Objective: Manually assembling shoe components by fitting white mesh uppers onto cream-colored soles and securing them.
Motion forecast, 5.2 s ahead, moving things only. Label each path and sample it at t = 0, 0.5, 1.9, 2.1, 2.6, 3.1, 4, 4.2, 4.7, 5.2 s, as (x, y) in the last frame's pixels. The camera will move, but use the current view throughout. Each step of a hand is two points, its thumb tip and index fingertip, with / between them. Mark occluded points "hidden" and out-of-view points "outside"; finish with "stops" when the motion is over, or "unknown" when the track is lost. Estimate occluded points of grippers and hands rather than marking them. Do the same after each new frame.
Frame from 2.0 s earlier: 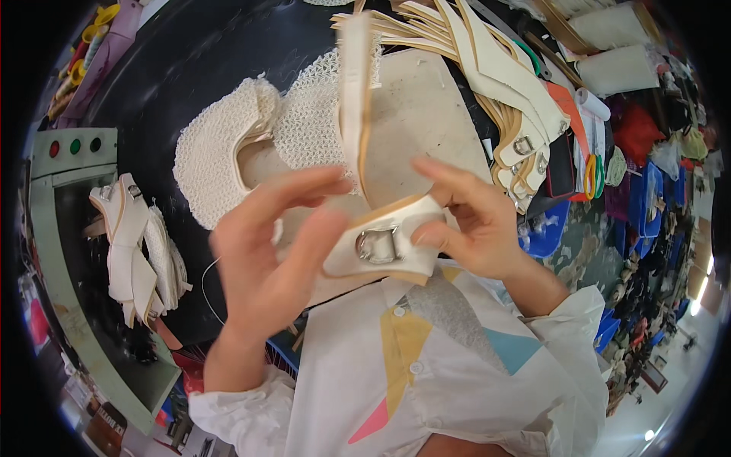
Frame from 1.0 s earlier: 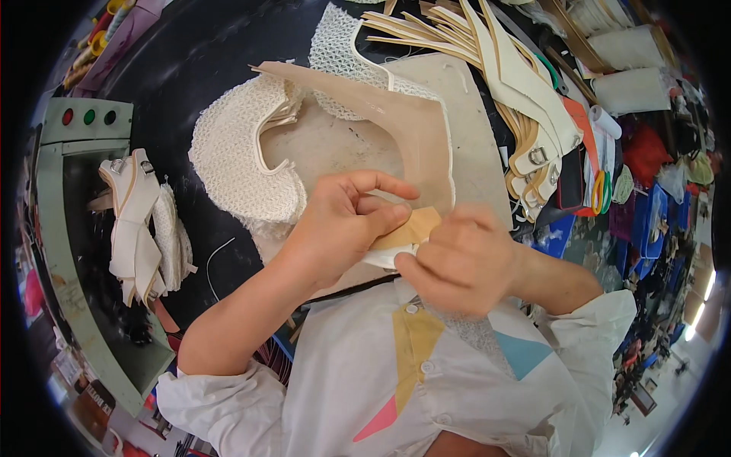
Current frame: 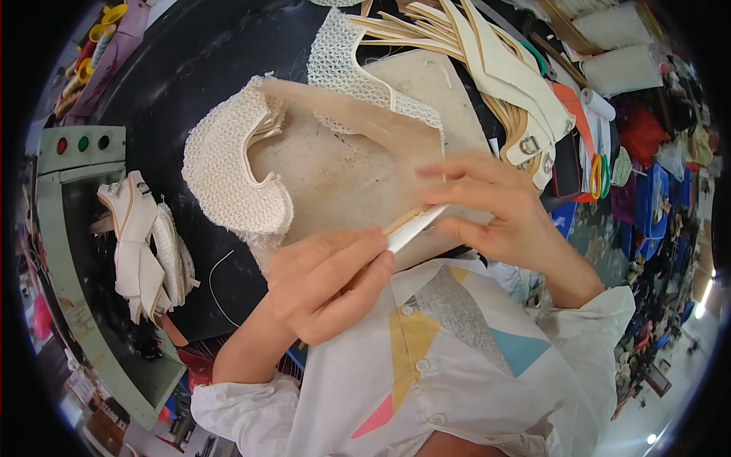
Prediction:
cream leather strap with buckle: (413, 154) (400, 154) (431, 109) (451, 157) (558, 134) (534, 103) (539, 131) (538, 122) (512, 118) (512, 139)
white mesh shoe upper: (337, 63) (319, 58) (334, 49) (355, 8) (363, 109) (376, 136) (375, 157) (341, 135) (373, 122) (406, 107)
left hand: (368, 258)/(382, 253) (401, 272)/(407, 277) (348, 59)/(327, 54) (333, 44)/(345, 23) (347, 63)/(333, 51) (313, 76)/(340, 79) (351, 179)/(348, 157) (334, 173)/(334, 149) (321, 111)/(342, 92) (351, 97)/(372, 94)
right hand: (442, 222)/(431, 200) (455, 278)/(447, 261) (543, 124)/(518, 108) (562, 139)/(531, 139) (655, 121)/(644, 97) (660, 126)/(659, 112) (661, 134)/(659, 125) (657, 130)/(657, 121) (621, 115)/(621, 107) (611, 131)/(611, 116)

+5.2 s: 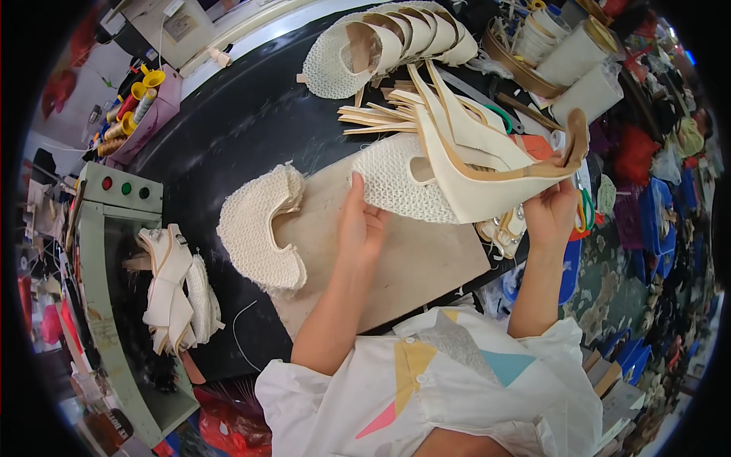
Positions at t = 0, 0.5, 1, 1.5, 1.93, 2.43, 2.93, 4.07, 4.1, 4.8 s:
cream leather strap with buckle: (480, 197) (431, 268) (411, 279) (408, 279) (416, 263) (412, 266) (411, 268) (405, 257) (401, 253) (400, 259)
white mesh shoe upper: (394, 183) (389, 198) (385, 206) (381, 195) (356, 208) (366, 222) (373, 223) (341, 215) (330, 206) (375, 192)
left hand: (351, 178)/(368, 174) (365, 165)/(373, 170) (351, 158)/(347, 161) (369, 251)/(383, 258) (363, 227)/(380, 231) (373, 239)/(395, 237) (373, 245)/(397, 253) (385, 260)/(386, 238) (386, 262)/(388, 240) (403, 263)/(405, 250)
right hand: (565, 166)/(562, 153) (519, 250)/(500, 252) (452, 263)/(446, 251) (430, 252)/(420, 245) (447, 252)/(437, 207) (426, 253)/(419, 226) (436, 250)/(431, 241) (422, 270)/(423, 256) stops

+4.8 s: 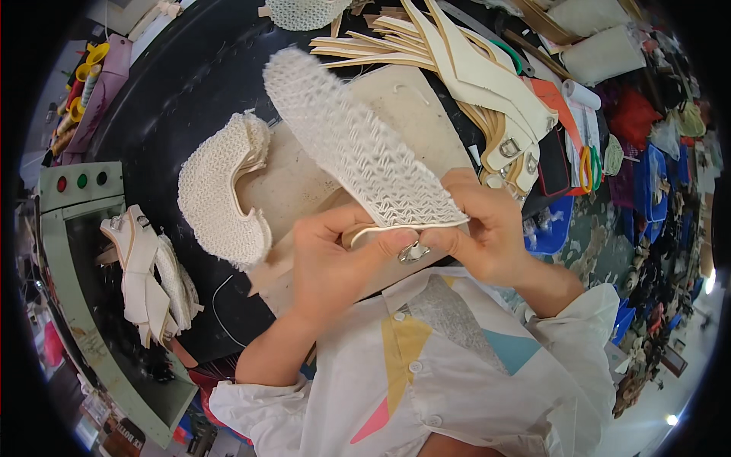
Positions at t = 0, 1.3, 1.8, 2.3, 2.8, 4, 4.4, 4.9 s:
cream leather strap with buckle: (400, 240) (309, 30) outside outside outside outside outside hidden
white mesh shoe upper: (360, 143) (230, 258) (278, 18) (285, 18) stops
cream leather strap with buckle: (493, 71) (493, 71) (493, 71) (497, 43) (573, 127) (377, 197) (371, 251) (397, 223)
left hand: (401, 238)/(402, 218) (264, 221)/(253, 201) (231, 223)/(221, 209) (311, 224)/(309, 201) (429, 167)/(441, 152) (399, 262)/(402, 265) (394, 290)/(411, 295) (399, 252)/(417, 247)
right hand: (424, 242)/(430, 227) (449, 118)/(430, 94) outside (506, 88)/(517, 49) (467, 186)/(482, 158) (400, 229)/(412, 237) (399, 264)/(408, 276) (432, 222)/(440, 210)

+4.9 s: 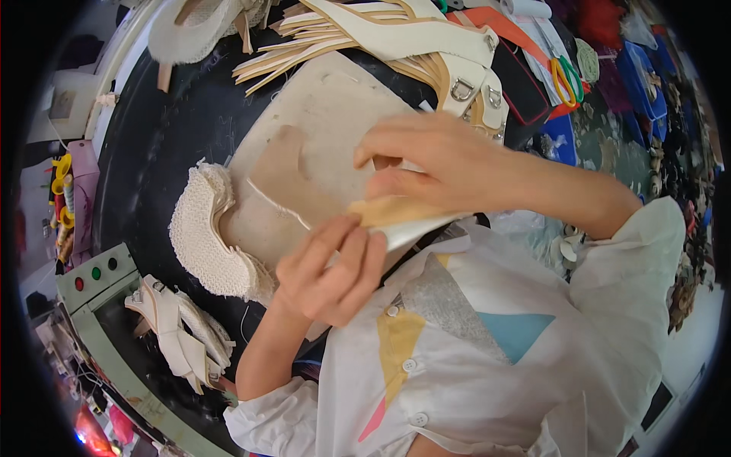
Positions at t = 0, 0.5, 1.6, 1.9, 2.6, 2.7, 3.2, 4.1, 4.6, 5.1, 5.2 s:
cream leather strap with buckle: (343, 217) (387, 202) (373, 202) (403, 126) (261, 221) (261, 224) (291, 250) (312, 243) (337, 247) (325, 257) (326, 257)
white mesh shoe upper: (196, 231) (196, 231) (196, 231) (199, 239) (174, 197) (191, 194) (201, 193) (236, 220) (230, 219) (239, 207) (236, 209)
white mesh shoe upper: hidden hidden hidden hidden hidden hidden (214, 229) (201, 192) stops
left hand: (361, 242)/(373, 233) (386, 238)/(386, 249) (325, 239)/(297, 256) (243, 259)/(235, 246) (202, 254)/(173, 256) (203, 264)/(164, 272) (250, 271)/(241, 242) (296, 277)/(260, 243) (307, 289)/(261, 260) (313, 300)/(271, 263) (312, 290)/(273, 255)
right hand: (378, 203)/(387, 187) (444, 232)/(432, 214) (413, 220)/(375, 176) (433, 37)/(402, 11) (252, 247)/(254, 232) (246, 243)/(246, 229) (272, 245)/(267, 230) (299, 240)/(296, 220) (330, 266)/(314, 237) (312, 254)/(302, 227) (313, 258)/(299, 228)

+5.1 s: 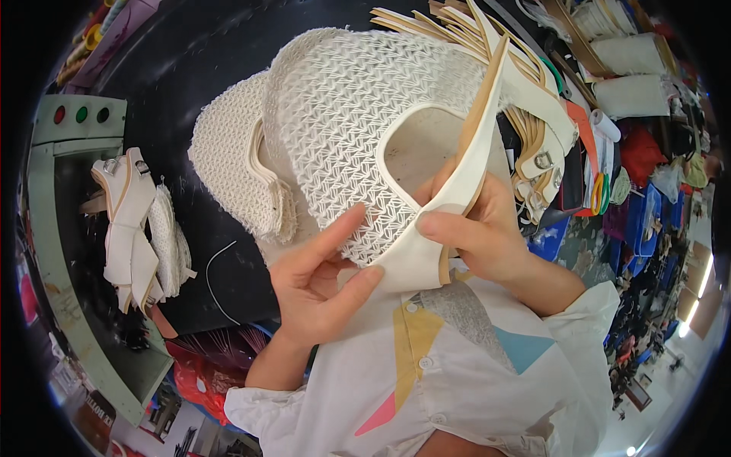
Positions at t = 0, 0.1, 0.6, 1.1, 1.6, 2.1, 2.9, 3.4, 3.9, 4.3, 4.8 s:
cream leather strap with buckle: (428, 234) (428, 235) (438, 233) (429, 214) (436, 212) (442, 194) (460, 199) (435, 210) (438, 186) (443, 167) (442, 186)
white mesh shoe upper: (343, 131) (337, 131) (387, 137) (360, 115) (390, 111) (382, 86) (397, 119) (360, 139) (340, 144) (338, 151) (325, 161)
left hand: (376, 272)/(354, 210) (383, 260)/(359, 203) (402, 246)/(388, 190) (399, 215)/(346, 150) (406, 216)/(407, 196) (400, 196)/(395, 202) (409, 208)/(417, 224) (437, 203)/(433, 171) (439, 209)/(436, 194) (427, 209)/(429, 207) (427, 214)/(426, 224)
right hand: (423, 225)/(417, 194) (419, 230)/(410, 192) (439, 227)/(417, 209) (430, 204)/(415, 190) (437, 188)/(422, 171) (435, 174)/(426, 154) (533, 154)/(524, 144) (453, 239)/(462, 187) (458, 263)/(465, 260) (468, 244)/(475, 234) (448, 266)/(454, 257)

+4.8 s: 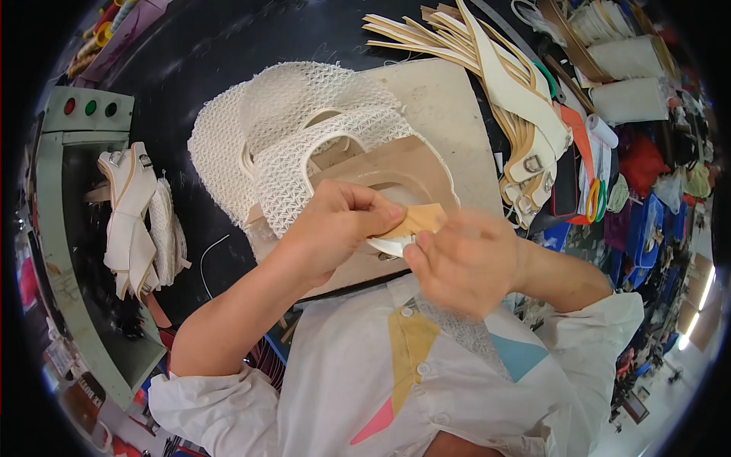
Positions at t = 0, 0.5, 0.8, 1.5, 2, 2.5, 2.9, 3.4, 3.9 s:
cream leather strap with buckle: (417, 183) (409, 175) (419, 187) (440, 174) (457, 176) (462, 193) (462, 139) (488, 149) (445, 244)
white mesh shoe upper: (295, 154) (302, 149) (304, 145) (345, 140) (361, 137) (356, 142) (347, 157) (357, 147) (412, 142)
left hand: (402, 210)/(403, 220) (398, 238)/(401, 210) (394, 239)/(400, 220) (385, 250)/(402, 243) (412, 266)/(421, 265) (394, 255)/(401, 254) (304, 215)/(331, 190) (321, 209)/(369, 194) (383, 132)/(375, 132)
right hand: (421, 262)/(425, 251) (443, 213)/(432, 210) (442, 221)/(445, 213) (456, 242)/(445, 227) (464, 261)/(462, 254) (510, 223)/(506, 184) (522, 92)/(497, 77) (562, 105)/(536, 95) (489, 232)/(491, 208)

